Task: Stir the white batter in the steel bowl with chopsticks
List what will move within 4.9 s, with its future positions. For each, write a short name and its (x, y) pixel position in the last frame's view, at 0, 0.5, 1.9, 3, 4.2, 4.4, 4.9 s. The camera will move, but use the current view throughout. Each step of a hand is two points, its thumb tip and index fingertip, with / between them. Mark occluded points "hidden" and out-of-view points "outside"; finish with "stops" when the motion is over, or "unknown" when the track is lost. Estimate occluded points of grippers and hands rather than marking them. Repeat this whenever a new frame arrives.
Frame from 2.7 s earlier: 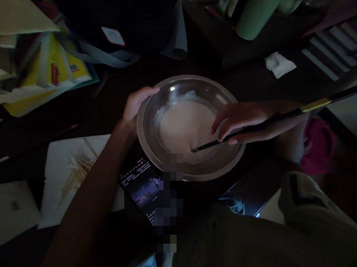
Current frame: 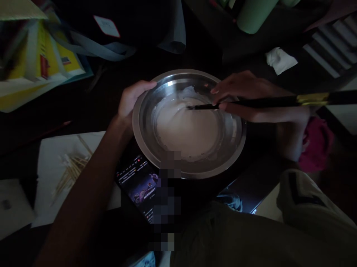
black chopsticks with gold band: (272, 102) (276, 99) (258, 123) (274, 101) (268, 116) (278, 101) (285, 98)
right hand: (223, 110)/(213, 108) (225, 110)/(215, 110) (217, 128)/(204, 122) (224, 117)/(213, 114) (225, 135)/(212, 134) (225, 117)/(213, 115) (230, 117)/(218, 116)

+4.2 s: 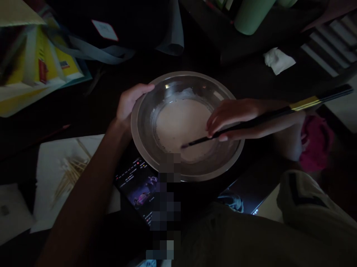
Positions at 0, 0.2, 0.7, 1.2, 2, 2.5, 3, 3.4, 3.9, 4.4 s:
black chopsticks with gold band: (267, 117) (277, 102) (283, 100) (290, 96) (266, 107) (270, 100) (275, 101) (259, 113) (266, 106) (268, 101)
right hand: (224, 137)/(211, 136) (224, 119)/(212, 116) (229, 119)/(218, 118) (232, 120)/(220, 120) (220, 123)/(208, 119) (220, 116)/(210, 114) (224, 119)/(213, 117) (217, 125)/(204, 121) (219, 121)/(208, 117) (221, 115)/(209, 113)

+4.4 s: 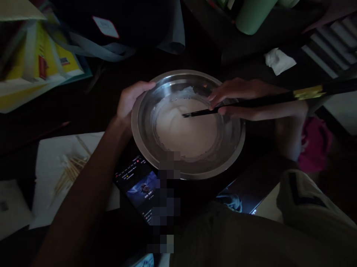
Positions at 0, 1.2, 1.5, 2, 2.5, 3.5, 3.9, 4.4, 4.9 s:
black chopsticks with gold band: (268, 100) (265, 116) (288, 99) (289, 106) (285, 114) (267, 119) (283, 115) (275, 117) (268, 119)
right hand: (221, 114)/(209, 112) (224, 135)/(210, 133) (231, 122)/(219, 122) (235, 130)/(221, 130) (233, 135)/(220, 137) (226, 136)/(213, 134) (233, 135)/(218, 132) (231, 136)/(216, 133) (226, 132)/(211, 130)

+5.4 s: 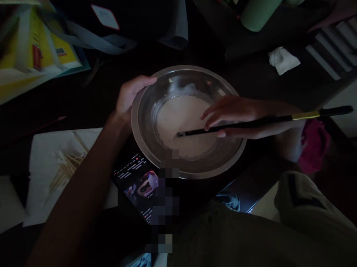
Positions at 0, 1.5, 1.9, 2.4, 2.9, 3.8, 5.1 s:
black chopsticks with gold band: (266, 121) (272, 107) (268, 113) (269, 111) (281, 100) (271, 108) (265, 124)
right hand: (223, 135)/(209, 130) (223, 118)/(211, 114) (221, 125)/(208, 122) (222, 120)/(209, 117) (229, 113)/(216, 112) (224, 119)/(211, 116) (224, 131)/(210, 128)

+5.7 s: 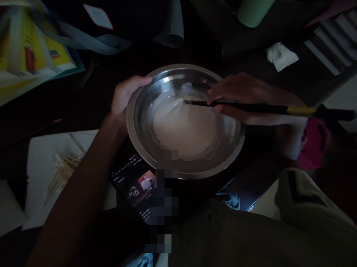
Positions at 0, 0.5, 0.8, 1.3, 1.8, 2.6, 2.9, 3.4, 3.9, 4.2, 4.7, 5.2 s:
black chopsticks with gold band: (266, 109) (277, 106) (259, 122) (258, 121) (253, 119) (284, 114) (285, 101) (303, 97) (299, 103) (260, 115) (263, 111) (267, 105)
left hand: (147, 80)/(163, 81) (146, 81)/(163, 82) (146, 81)/(163, 83) (144, 81)/(162, 82) (146, 80)/(161, 83) (145, 82)/(159, 79) (145, 82)/(161, 84) (146, 82)/(160, 83) (145, 82)/(156, 85) (143, 83)/(159, 81) stops
right hand: (220, 116)/(207, 111) (224, 118)/(210, 114) (218, 134)/(205, 131) (218, 131)/(203, 127) (213, 127)/(198, 121) (230, 136)/(216, 135) (225, 118)/(213, 115) (233, 114)/(222, 115) (233, 121)/(220, 119) (215, 124)/(202, 118) (217, 122)/(205, 118) (221, 118)/(207, 111)

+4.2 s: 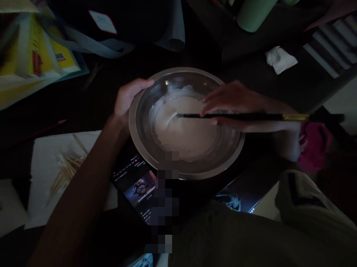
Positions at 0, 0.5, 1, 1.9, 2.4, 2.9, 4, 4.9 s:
black chopsticks with gold band: (259, 117) (263, 113) (267, 107) (267, 110) (268, 111) (275, 106) (289, 114) (292, 110)
right hand: (216, 125)/(203, 120) (218, 124)/(205, 120) (221, 119)/(208, 113) (222, 122)/(207, 115) (224, 124)/(209, 117) (228, 120)/(213, 115) (234, 135)/(219, 134) (236, 132)/(220, 131)

